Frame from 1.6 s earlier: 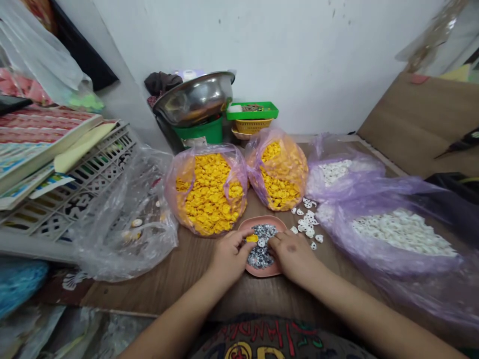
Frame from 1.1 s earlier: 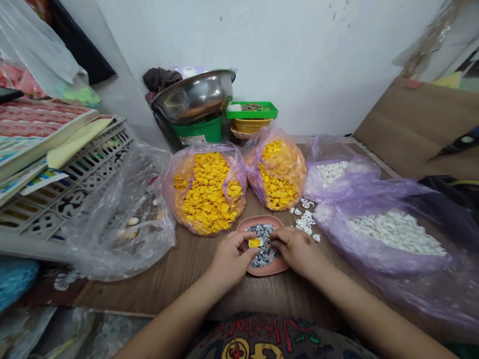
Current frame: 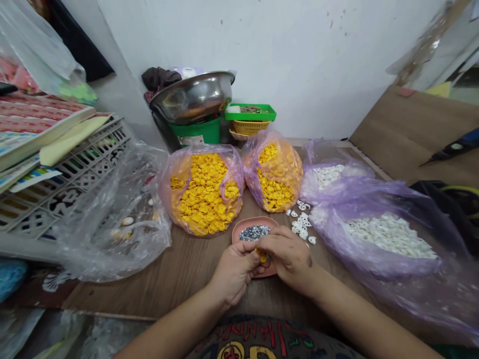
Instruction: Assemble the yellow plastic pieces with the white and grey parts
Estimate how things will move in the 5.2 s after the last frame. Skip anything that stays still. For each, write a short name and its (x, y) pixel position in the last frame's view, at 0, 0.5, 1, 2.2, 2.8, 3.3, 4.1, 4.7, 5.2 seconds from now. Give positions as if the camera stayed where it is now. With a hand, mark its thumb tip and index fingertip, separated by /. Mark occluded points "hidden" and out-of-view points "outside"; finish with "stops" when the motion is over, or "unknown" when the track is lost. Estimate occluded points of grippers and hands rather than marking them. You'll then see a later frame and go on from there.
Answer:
yellow plastic shell piece: (262, 256) (253, 248) (246, 241) (249, 245) (250, 247) (250, 247) (249, 255) (251, 254) (255, 250)
yellow plastic shell piece: hidden hidden hidden (256, 242) (252, 245) (251, 244) (250, 253) (252, 252) (257, 248)
left hand: (264, 251)/(262, 248) (258, 246)/(259, 241) (249, 241)/(245, 234) (254, 247)/(249, 237) (256, 253)/(247, 236) (254, 251)/(248, 235) (247, 261)/(243, 247) (249, 259)/(243, 251) (259, 248)/(257, 241)
right hand: (265, 248)/(253, 252) (258, 252)/(242, 243) (279, 194)/(272, 187) (262, 244)/(251, 239) (259, 249)/(247, 245) (254, 255)/(244, 245) (250, 264)/(243, 246) (257, 255)/(242, 245) (268, 254)/(258, 242)

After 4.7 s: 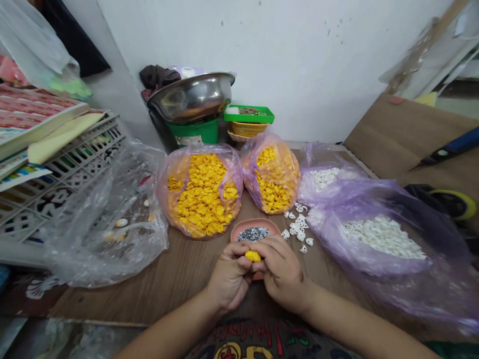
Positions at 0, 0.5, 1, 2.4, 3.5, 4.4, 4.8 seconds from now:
yellow plastic shell piece: (253, 256) (256, 252) (257, 249) (261, 252) stops
yellow plastic shell piece: (254, 254) (257, 250) (257, 248) (262, 250) stops
white plastic disc with holes: (303, 249) (303, 249) (304, 244) (272, 257) (271, 253) (273, 256) (293, 268)
left hand: (251, 261)/(244, 253) (260, 250)/(257, 243) (263, 249)/(258, 240) (266, 257)/(259, 244) (266, 258)/(259, 244) (263, 254)/(259, 243) (261, 258)/(255, 245)
right hand: (258, 258)/(244, 247) (268, 256)/(259, 244) (299, 246)/(298, 243) (269, 265)/(279, 248) (269, 261)/(276, 245) (270, 264)/(272, 251) (300, 273)/(287, 261)

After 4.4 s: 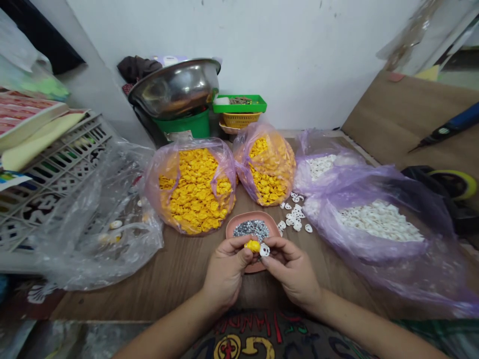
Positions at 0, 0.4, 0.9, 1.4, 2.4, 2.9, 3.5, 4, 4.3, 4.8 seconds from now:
yellow plastic shell piece: (253, 246) (250, 248) (256, 256) (259, 255) (248, 241) (244, 234) (241, 234) (239, 233) (239, 231) (247, 230)
yellow plastic shell piece: (254, 244) (251, 246) (257, 254) (260, 253) (249, 239) (245, 232) (242, 232) (240, 231) (239, 230) (248, 229)
white plastic disc with holes: (264, 250) (282, 261) (261, 259) (263, 258) (252, 243) (249, 235) (244, 235) (247, 232) (248, 230) (258, 231)
small pile of white discs: (294, 215) (294, 215) (294, 215) (294, 215) (294, 215) (282, 221) (282, 212) (281, 226) (278, 221) (284, 222)
left hand: (254, 249)/(251, 238) (251, 254)/(246, 240) (261, 260)/(256, 248) (257, 259)/(264, 257) (249, 244)/(254, 234) (251, 235)/(246, 227) (244, 234)/(242, 227) (245, 231)/(240, 223) (248, 230)/(242, 222) (253, 231)/(245, 222)
right hand: (261, 258)/(264, 245) (290, 267)/(278, 255) (263, 252)/(260, 264) (266, 250)/(263, 268) (267, 244)/(263, 249) (286, 199)/(283, 190) (276, 211)/(274, 200) (281, 210)/(274, 197) (281, 209)/(274, 194) (373, 200)/(360, 197)

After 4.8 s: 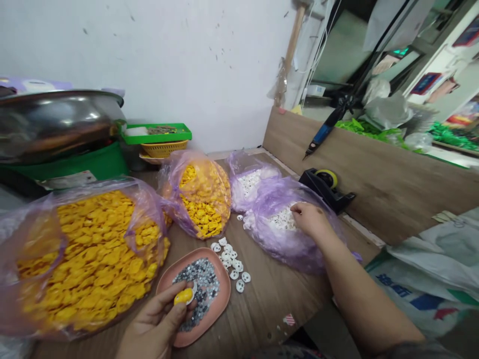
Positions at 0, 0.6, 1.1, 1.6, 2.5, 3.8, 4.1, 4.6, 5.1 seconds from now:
yellow plastic shell piece: (183, 296) (191, 303) (191, 300) (191, 300) (198, 327) (190, 337) (193, 328) (176, 331) outside
yellow plastic shell piece: (184, 294) (191, 300) (191, 298) (190, 298) (201, 318) (195, 327) (189, 326) (181, 323) hidden
white plastic disc with holes: (190, 298) (197, 305) (196, 303) (196, 302) (205, 327) hidden hidden hidden hidden
white plastic cap: hidden hidden (298, 215) (300, 215) (205, 299) (197, 341) (198, 338) (177, 341) outside
left hand: (188, 297)/(183, 282) (196, 303)/(191, 287) (195, 301)/(191, 286) (194, 301)/(189, 287) (213, 330)/(202, 306) (203, 331)/(201, 316) (198, 322)/(192, 337) (177, 324)/(177, 318) outside
right hand: (294, 211)/(286, 210) (291, 221)/(286, 217) (292, 216)/(298, 212) (297, 208)/(298, 210) (215, 295)/(203, 283) (201, 346)/(190, 323) (198, 341)/(201, 328) (195, 345)/(193, 314) outside

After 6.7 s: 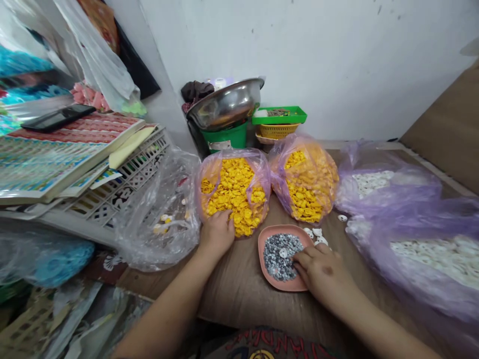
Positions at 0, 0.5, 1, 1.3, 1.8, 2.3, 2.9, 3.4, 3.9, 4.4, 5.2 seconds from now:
yellow plastic shell piece: hidden hidden hidden hidden (279, 252) (286, 263) (283, 251) (279, 248) (281, 249) (284, 252) (282, 255)
yellow plastic shell piece: hidden hidden hidden hidden hidden hidden hidden (294, 228) (288, 247) (286, 249) (283, 252)
left hand: (229, 220)/(231, 210) (237, 222)/(238, 216) (240, 222)/(241, 214) (237, 221)/(241, 211) (287, 259)/(290, 247) (293, 263)/(292, 261) (288, 252)/(283, 240) (282, 248)/(279, 237) (286, 252)/(282, 240) (288, 254)/(283, 242) (288, 257)/(280, 240)
right hand: (299, 262)/(295, 264) (301, 260)/(296, 266) (301, 260)/(298, 265) (299, 256)/(297, 262) (289, 260)/(283, 267) (292, 257)/(282, 260) (305, 226)/(292, 219) (300, 224)/(290, 217) (292, 251)/(283, 242) (290, 255)/(279, 248) (287, 261)/(277, 251)

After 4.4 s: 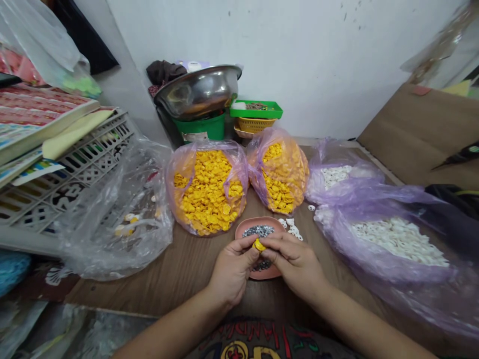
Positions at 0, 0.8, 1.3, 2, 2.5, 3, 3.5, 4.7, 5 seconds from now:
yellow plastic shell piece: (258, 246) (257, 250) (258, 260) (263, 265) (260, 237) (259, 245) (264, 252) (262, 254) (258, 257)
yellow plastic shell piece: (260, 243) (258, 246) (259, 257) (264, 261) (261, 235) (261, 243) (265, 251) (264, 253) (260, 256)
left hand: (262, 248)/(258, 236) (262, 251)/(255, 235) (256, 266)/(251, 253) (264, 276)/(255, 259) (263, 243)/(258, 230) (256, 248)/(260, 239) (261, 253)/(270, 246) (268, 263)/(265, 246) (264, 265)/(264, 251)
right hand: (265, 248)/(254, 243) (261, 255)/(252, 246) (262, 262)/(253, 252) (266, 269)/(259, 257) (268, 242)/(257, 239) (267, 247)/(256, 236) (267, 255)/(252, 239) (270, 264)/(272, 247) (266, 268)/(258, 249)

